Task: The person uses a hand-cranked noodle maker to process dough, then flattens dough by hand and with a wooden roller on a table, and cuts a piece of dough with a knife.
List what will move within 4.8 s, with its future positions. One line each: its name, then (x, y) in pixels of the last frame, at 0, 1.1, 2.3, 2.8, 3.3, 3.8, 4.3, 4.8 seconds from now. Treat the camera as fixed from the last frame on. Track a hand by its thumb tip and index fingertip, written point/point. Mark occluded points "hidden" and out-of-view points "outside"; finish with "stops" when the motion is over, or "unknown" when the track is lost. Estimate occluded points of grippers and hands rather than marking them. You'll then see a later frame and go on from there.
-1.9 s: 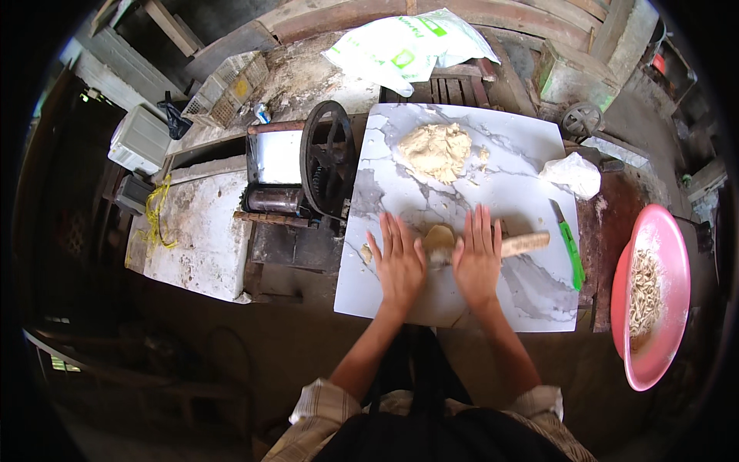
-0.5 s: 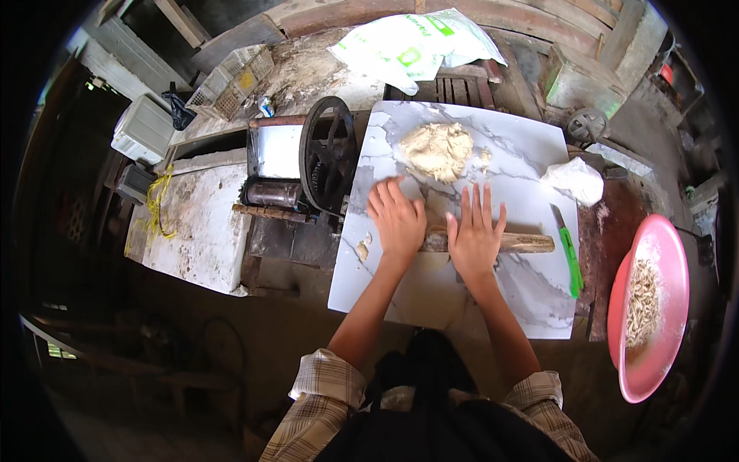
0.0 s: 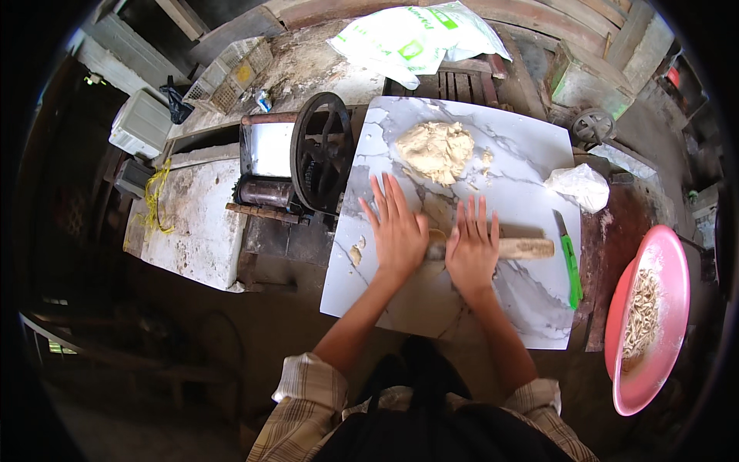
wooden rolling pin: (471, 248) (470, 238) (477, 276) (465, 277) (463, 235) (467, 232) (462, 252) (464, 258)
left hand: (416, 215)/(388, 178) (410, 186)/(381, 157) (446, 279)/(441, 263) (423, 265)/(422, 262) (409, 192)/(397, 178) (406, 184)/(380, 160) (412, 231)/(392, 202) (416, 248)/(405, 225)
right hand: (454, 230)/(465, 202) (455, 208)/(465, 184) (459, 284)/(465, 266) (448, 284)/(455, 264) (446, 207)/(460, 194) (450, 208)/(457, 201) (446, 252)/(458, 223) (440, 268)/(454, 236)

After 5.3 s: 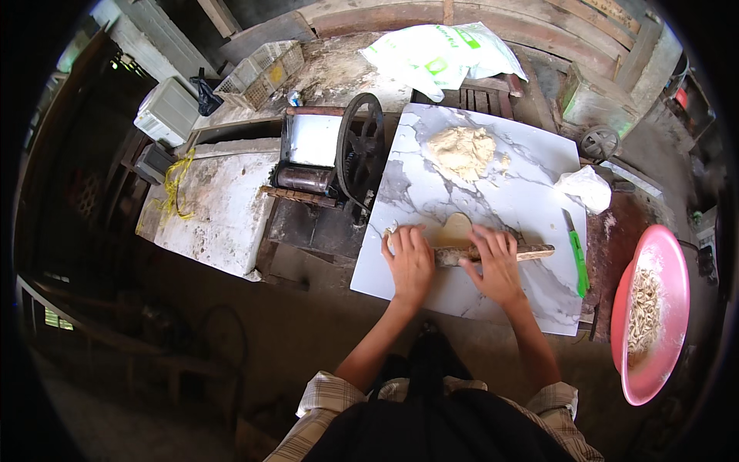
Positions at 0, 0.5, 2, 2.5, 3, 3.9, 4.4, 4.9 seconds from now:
wooden rolling pin: (476, 255) (479, 253) (479, 244) (480, 252) (471, 268) (490, 234) (481, 250) (482, 222)
left hand: (424, 240)/(422, 228) (426, 226)/(405, 203) (458, 194)/(449, 162) (463, 203)/(461, 173) (442, 236)/(442, 202) (466, 187)/(451, 153) (445, 247)/(451, 218) (448, 205)/(443, 198)
right hand: (468, 258)/(471, 231) (470, 229)/(483, 205) (486, 214)/(505, 202) (488, 224)/(514, 213) (464, 255)/(493, 242) (499, 209)/(518, 195) (470, 260)/(483, 235) (483, 208)/(490, 211)

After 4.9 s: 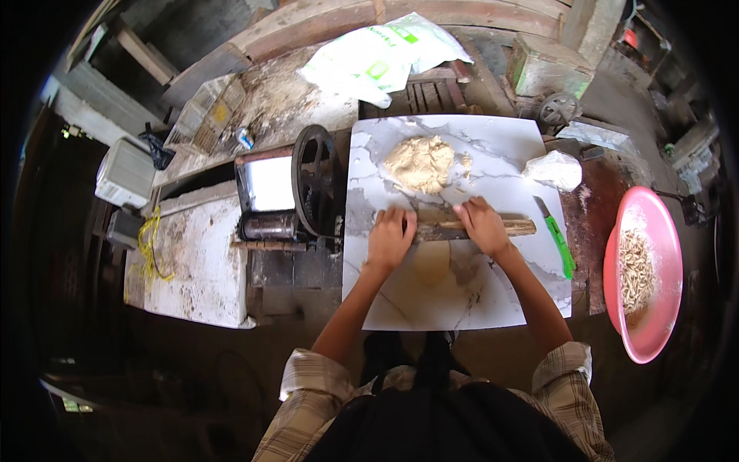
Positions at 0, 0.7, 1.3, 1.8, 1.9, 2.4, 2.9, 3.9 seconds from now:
wooden rolling pin: (456, 230) (458, 230) (461, 252) (463, 248) (464, 250) (466, 256) (472, 274) (466, 268)
left hand: (420, 221)/(413, 215) (410, 199)/(381, 179) (427, 261)/(419, 237) (433, 236)/(432, 229) (434, 230)/(431, 226) (433, 223)/(430, 221) (441, 285)/(439, 244) (448, 278)/(429, 237)
right hand: (454, 215)/(462, 215) (446, 209)/(452, 180) (457, 269)/(457, 236) (458, 263)/(455, 240) (459, 264)/(456, 242) (464, 269)/(457, 252) (475, 285)/(471, 267) (470, 277)/(467, 257)

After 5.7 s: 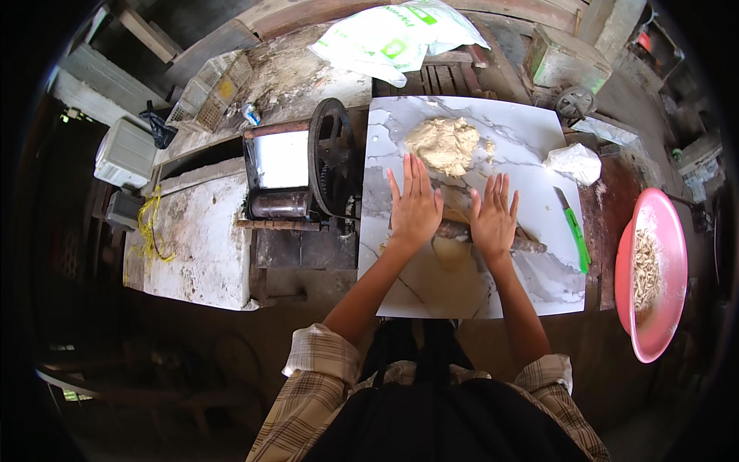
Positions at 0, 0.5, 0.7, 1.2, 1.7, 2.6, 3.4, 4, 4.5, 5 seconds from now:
wooden rolling pin: (471, 233) (470, 238) (462, 264) (461, 269) (464, 266) (468, 264) (479, 238) (481, 233) (464, 255) (464, 257)
left hand: (437, 192)/(417, 161) (452, 198)/(437, 165) (441, 249)/(425, 210) (440, 259)/(433, 225) (437, 257)/(436, 237) (454, 228)/(443, 223) (468, 178)/(456, 169) (460, 175)/(455, 170) (432, 229)/(428, 223) (436, 228)/(432, 227)
right hand: (475, 194)/(493, 177) (485, 208)/(501, 194) (476, 254)/(491, 235) (475, 262)/(489, 242) (464, 278)/(477, 261) (477, 243)/(498, 231) (500, 208)/(514, 197) (502, 202)/(520, 190) (461, 267)/(478, 243) (466, 256)/(475, 250)

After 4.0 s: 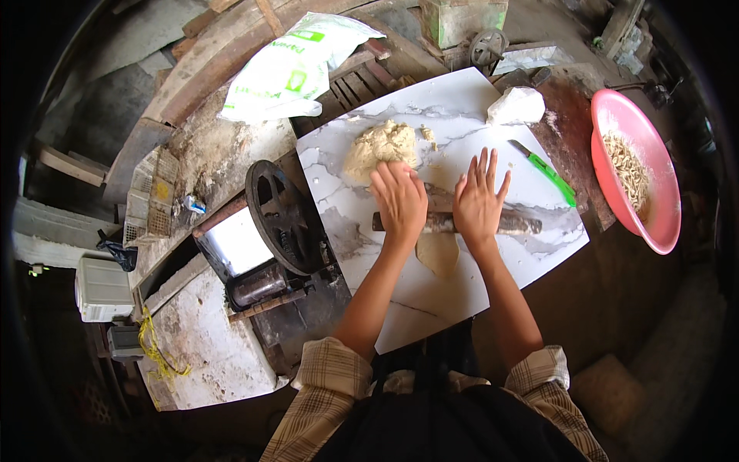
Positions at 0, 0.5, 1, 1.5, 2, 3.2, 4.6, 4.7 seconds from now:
wooden rolling pin: (457, 223) (452, 251) (452, 254) (433, 255) (432, 256) (430, 242) (420, 230) (421, 239)
left hand: (411, 178)/(404, 175) (409, 243)/(402, 239) (413, 240)/(408, 241) (413, 241)/(402, 234) (418, 234)/(379, 205) (413, 233)/(402, 229) (410, 208)/(402, 208) (414, 223)/(404, 220)
right hand: (464, 182)/(475, 161) (454, 264)/(459, 234) (453, 252)/(460, 242) (447, 225)/(454, 230) (445, 224)/(459, 196) (453, 213)/(461, 220) (444, 202)/(447, 180) (445, 212)/(450, 187)

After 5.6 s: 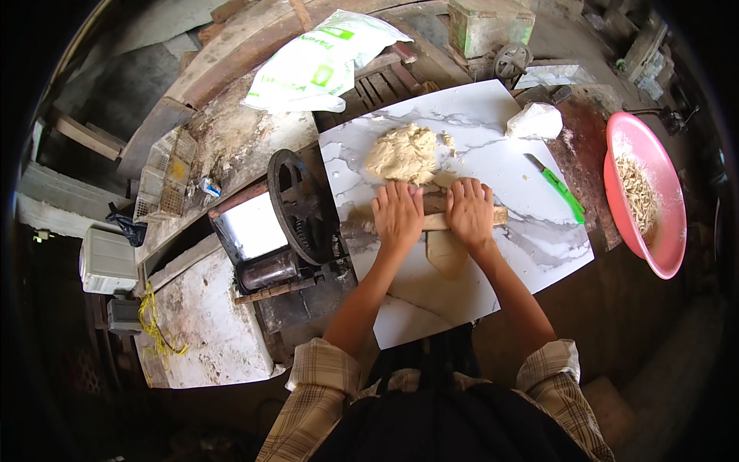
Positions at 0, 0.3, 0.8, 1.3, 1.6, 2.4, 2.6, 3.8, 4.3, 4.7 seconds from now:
wooden rolling pin: (425, 222) (425, 227) (422, 234) (426, 238) (423, 254) (424, 232) (477, 241) (490, 224) (487, 243) (488, 252)
left hand: (421, 192)/(412, 195) (417, 202)/(411, 202) (429, 240)/(415, 221) (429, 222)/(419, 218) (434, 237)/(418, 211) (400, 246)/(387, 220) (447, 253)/(436, 227) (423, 206)/(397, 180) (433, 246)/(410, 223) (438, 270)/(417, 250)
right hand: (451, 194)/(455, 191) (452, 200)/(454, 179) (451, 216)/(456, 201) (453, 202)/(460, 205) (455, 231)/(458, 207) (452, 221)/(456, 210) (455, 226)/(462, 226) (455, 195)/(463, 172) (459, 236)/(460, 211) (460, 261)/(461, 230)

